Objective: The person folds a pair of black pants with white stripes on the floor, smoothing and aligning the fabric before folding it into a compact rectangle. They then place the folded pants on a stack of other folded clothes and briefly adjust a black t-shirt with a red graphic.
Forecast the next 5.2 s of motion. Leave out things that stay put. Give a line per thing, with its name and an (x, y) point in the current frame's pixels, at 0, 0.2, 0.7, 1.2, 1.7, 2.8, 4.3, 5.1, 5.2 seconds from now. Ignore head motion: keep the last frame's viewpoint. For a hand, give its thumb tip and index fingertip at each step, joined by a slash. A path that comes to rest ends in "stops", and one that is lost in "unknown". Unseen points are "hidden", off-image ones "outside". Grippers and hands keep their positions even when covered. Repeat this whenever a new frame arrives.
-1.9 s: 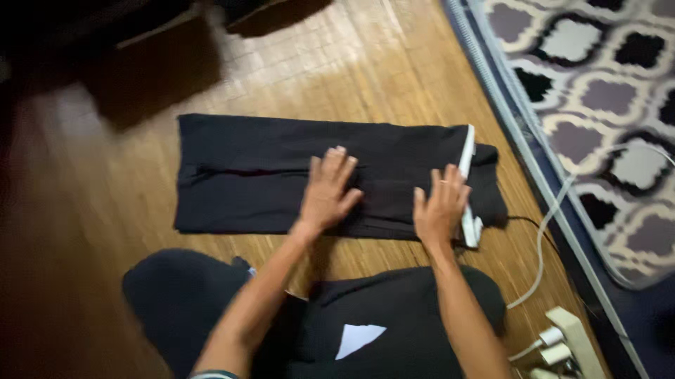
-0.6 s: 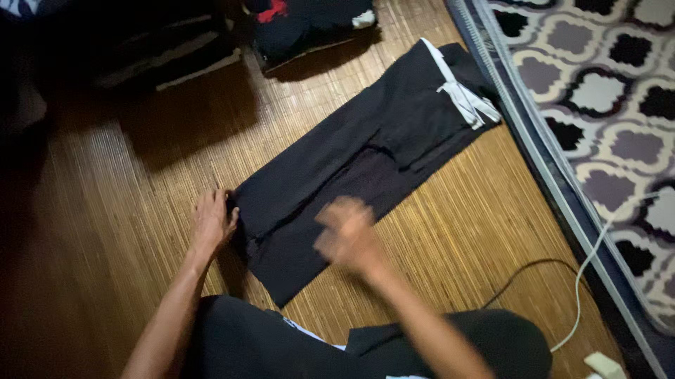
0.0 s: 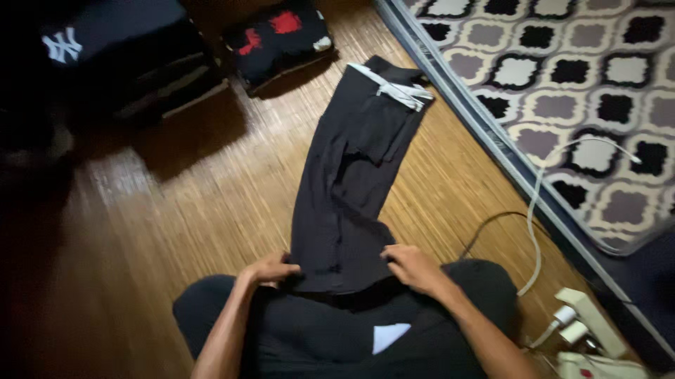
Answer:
black garment with white stripes: (353, 181) (366, 200) (375, 210) (383, 168) (385, 170) (378, 187) stops
left hand: (297, 268)/(296, 266) (315, 291)/(314, 283) (324, 298)/(308, 271) (328, 211)/(321, 212) (330, 235)/(325, 239) (334, 254)/(331, 260) (335, 269)/(324, 256) (336, 283)/(336, 258) (337, 281)/(335, 257)
right hand: (390, 267)/(385, 256) (426, 293)/(419, 281) (427, 317)/(421, 306) (427, 216)/(429, 219) (429, 229)/(435, 234) (424, 241)/(433, 248) (412, 259)/(437, 231) (415, 291)/(421, 262) (416, 290)/(421, 263)

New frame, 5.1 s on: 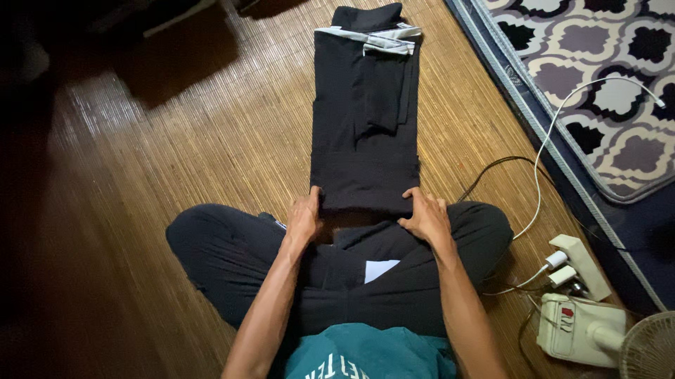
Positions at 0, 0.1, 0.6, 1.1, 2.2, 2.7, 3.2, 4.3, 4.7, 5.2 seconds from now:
black garment with white stripes: (365, 118) (365, 117) (360, 137) (356, 125) (351, 159) (350, 157) (348, 152) (342, 144) stops
left hand: (318, 217)/(318, 191) (319, 215)/(317, 191) (311, 226)/(312, 212) (304, 135)/(306, 139) (312, 194)/(302, 193) (298, 164)/(298, 162) (299, 156)/(298, 161) (344, 178)/(339, 150) (348, 180)/(335, 148) (344, 180)/(322, 147)
right hand: (399, 223)/(407, 194) (400, 222)/(406, 195) (429, 223)/(421, 205) (408, 137)/(412, 133) (401, 176)/(410, 184) (403, 173)/(409, 171) (403, 155)/(407, 160) (346, 170)/(349, 144) (359, 163)/(374, 137) (366, 162)/(386, 137)

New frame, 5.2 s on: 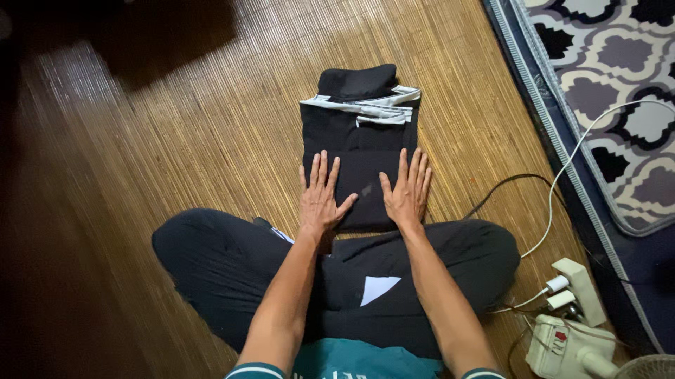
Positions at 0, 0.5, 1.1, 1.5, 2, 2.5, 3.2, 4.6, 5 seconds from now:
black garment with white stripes: (361, 154) (358, 161) (367, 164) (365, 164) (362, 162) (361, 157) (370, 158) (365, 183) (362, 165)
left hand: (357, 194)/(336, 156) (334, 204)/(336, 214) (294, 177)/(292, 172) (311, 164)/(308, 163) (296, 163)/(297, 165) (355, 189)/(346, 160) (324, 175)/(291, 154) (312, 242)/(316, 228) (295, 158)/(299, 154)
right hand: (382, 174)/(406, 149) (392, 201)/(392, 214) (427, 181)/(437, 174) (423, 165)/(427, 164) (420, 158)/(423, 161) (379, 177)/(383, 159) (412, 174)/(445, 155) (435, 234)/(431, 219) (426, 144)/(424, 140)

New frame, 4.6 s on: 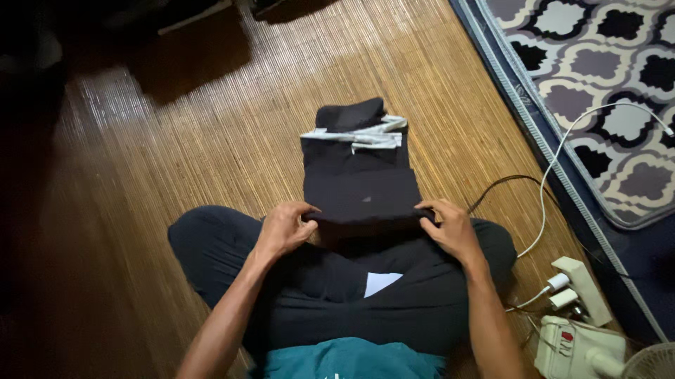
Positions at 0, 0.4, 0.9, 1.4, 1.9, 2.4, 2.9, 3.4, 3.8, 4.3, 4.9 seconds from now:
black garment with white stripes: (359, 171) (356, 156) (353, 144) (362, 160) (363, 170) (363, 173) (362, 175) (361, 176) (354, 179) (355, 176) (350, 173)
left hand: (309, 223)/(313, 211) (296, 148)/(300, 146) (291, 140)/(287, 142) (305, 172)/(303, 173) (313, 195)/(307, 193) (312, 202)/(307, 197) (312, 212)/(306, 207) (313, 217)/(306, 209) (301, 213)/(292, 198) (362, 178)/(358, 147) (338, 169)/(319, 142)
right hand: (424, 219)/(420, 205) (415, 137)/(413, 135) (406, 137)/(415, 132) (415, 169)/(417, 173) (414, 187)/(419, 189) (415, 189)/(420, 194) (418, 197)/(422, 196) (422, 191)/(424, 192) (425, 191)/(433, 190) (357, 169)/(372, 142) (366, 167)/(388, 142)

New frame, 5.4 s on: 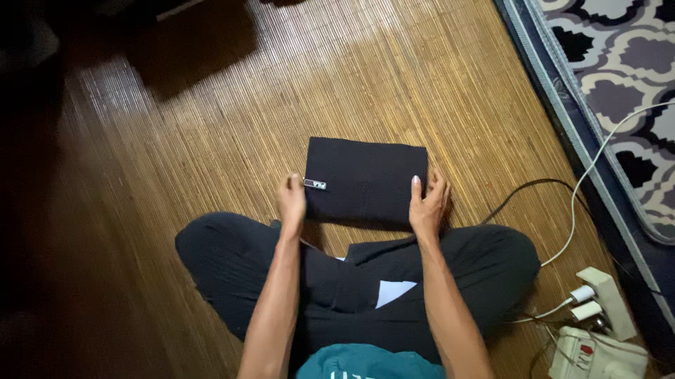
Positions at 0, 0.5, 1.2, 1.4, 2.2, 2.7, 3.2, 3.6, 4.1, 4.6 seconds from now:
black garment with white stripes: (365, 182) (360, 187) (362, 199) (360, 198) (345, 203) (267, 125) (200, 80) (157, 63) (219, 46) outside
left hand: (294, 173)/(291, 171) (314, 183)/(309, 186) (324, 189)/(319, 190) (319, 194)/(319, 188) (247, 194)/(265, 187) (111, 121)/(154, 118) (43, 88)/(88, 84) outside/(41, 71) (64, 29)/(73, 15) outside
right hand: (414, 179)/(434, 169) (409, 187)/(423, 189) (405, 189)/(405, 191) (398, 197)/(408, 185) (436, 187)/(423, 166) (396, 77)/(378, 70) (296, 17)/(287, 12) outside outside outside

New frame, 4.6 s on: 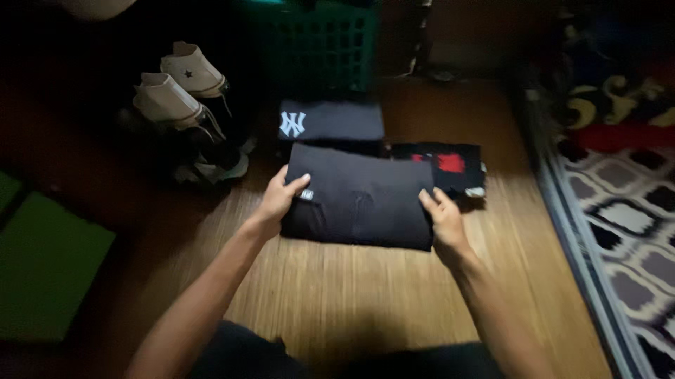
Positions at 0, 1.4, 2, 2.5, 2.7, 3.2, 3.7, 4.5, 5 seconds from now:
black garment with white stripes: (359, 198) (328, 111) (331, 120) (331, 119) (330, 118) (328, 111) stops
left hand: (309, 174)/(311, 167) (335, 102)/(331, 83) (334, 108)/(330, 97) (333, 107)/(331, 97) (333, 106)/(331, 95) (336, 108)/(327, 84) (328, 163)/(341, 110) (333, 165)/(331, 108) (345, 311)/(332, 281)
right hand: (423, 193)/(421, 186) (341, 100)/(343, 87) (338, 106)/(341, 100) (338, 105)/(340, 100) (338, 104)/(340, 99) (352, 105)/(357, 88) (337, 196)/(338, 192) (341, 222)/(343, 218) (367, 323)/(365, 320)

